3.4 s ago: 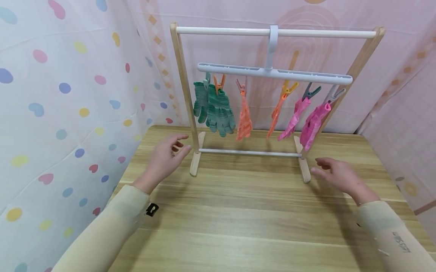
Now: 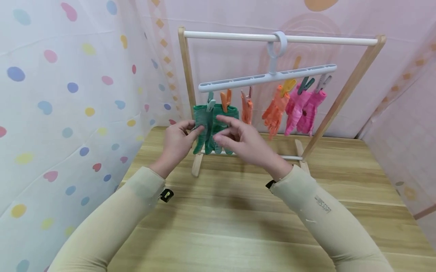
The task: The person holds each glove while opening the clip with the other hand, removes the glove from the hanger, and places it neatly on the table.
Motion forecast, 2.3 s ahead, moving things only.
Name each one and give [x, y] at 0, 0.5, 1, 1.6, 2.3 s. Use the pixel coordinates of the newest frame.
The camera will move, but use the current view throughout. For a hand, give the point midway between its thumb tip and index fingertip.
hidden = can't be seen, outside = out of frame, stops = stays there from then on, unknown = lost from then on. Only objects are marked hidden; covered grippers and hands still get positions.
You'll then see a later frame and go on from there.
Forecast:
green glove: [202, 127] [202, 126] [197, 132] [197, 132] [200, 140]
left hand: [194, 127] [196, 128] [191, 129] [190, 129] [189, 135]
right hand: [207, 128] [201, 103] [199, 97] stops

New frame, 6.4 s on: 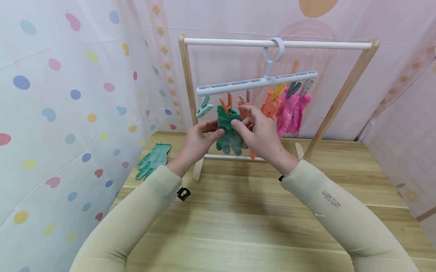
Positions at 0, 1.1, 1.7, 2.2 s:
green glove: [230, 131] [226, 134] [221, 130] [212, 143]
left hand: [213, 125] [213, 128] [216, 129] [213, 140]
right hand: [225, 116] [214, 99] stops

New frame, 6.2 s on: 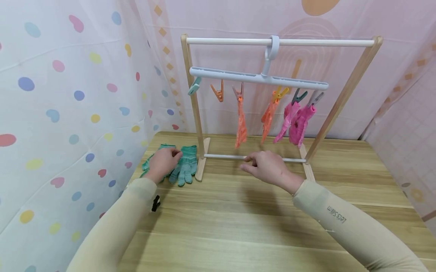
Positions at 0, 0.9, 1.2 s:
orange glove: [241, 125] [241, 125] [232, 125]
left hand: [172, 153] [216, 116] [224, 101]
right hand: [232, 164] [231, 123] [232, 122]

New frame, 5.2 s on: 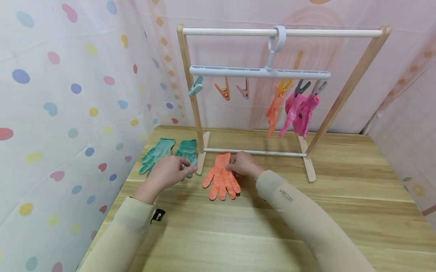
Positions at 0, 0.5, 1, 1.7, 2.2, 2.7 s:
orange glove: [275, 111] [275, 111] [275, 111] [269, 110] [268, 112] [267, 127]
left hand: [185, 168] [188, 171] [197, 170] [218, 158] [254, 120] [267, 97]
right hand: [220, 170] [219, 170] [253, 148] [263, 123] [262, 125] [261, 127]

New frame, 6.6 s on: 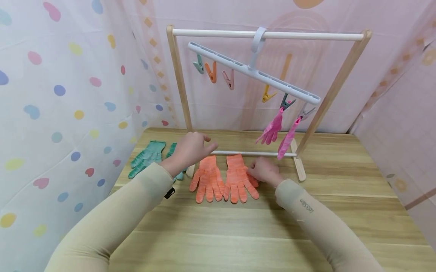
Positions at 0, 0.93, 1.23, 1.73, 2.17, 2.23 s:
orange glove: [239, 178] [255, 184] stops
pink glove: [272, 129] [272, 129] [273, 128] [277, 133] stops
left hand: [205, 143] [232, 142] [257, 132] [265, 126] [267, 128] [267, 129]
right hand: [241, 172] [260, 150] [273, 121] [278, 106] [275, 111] [275, 110]

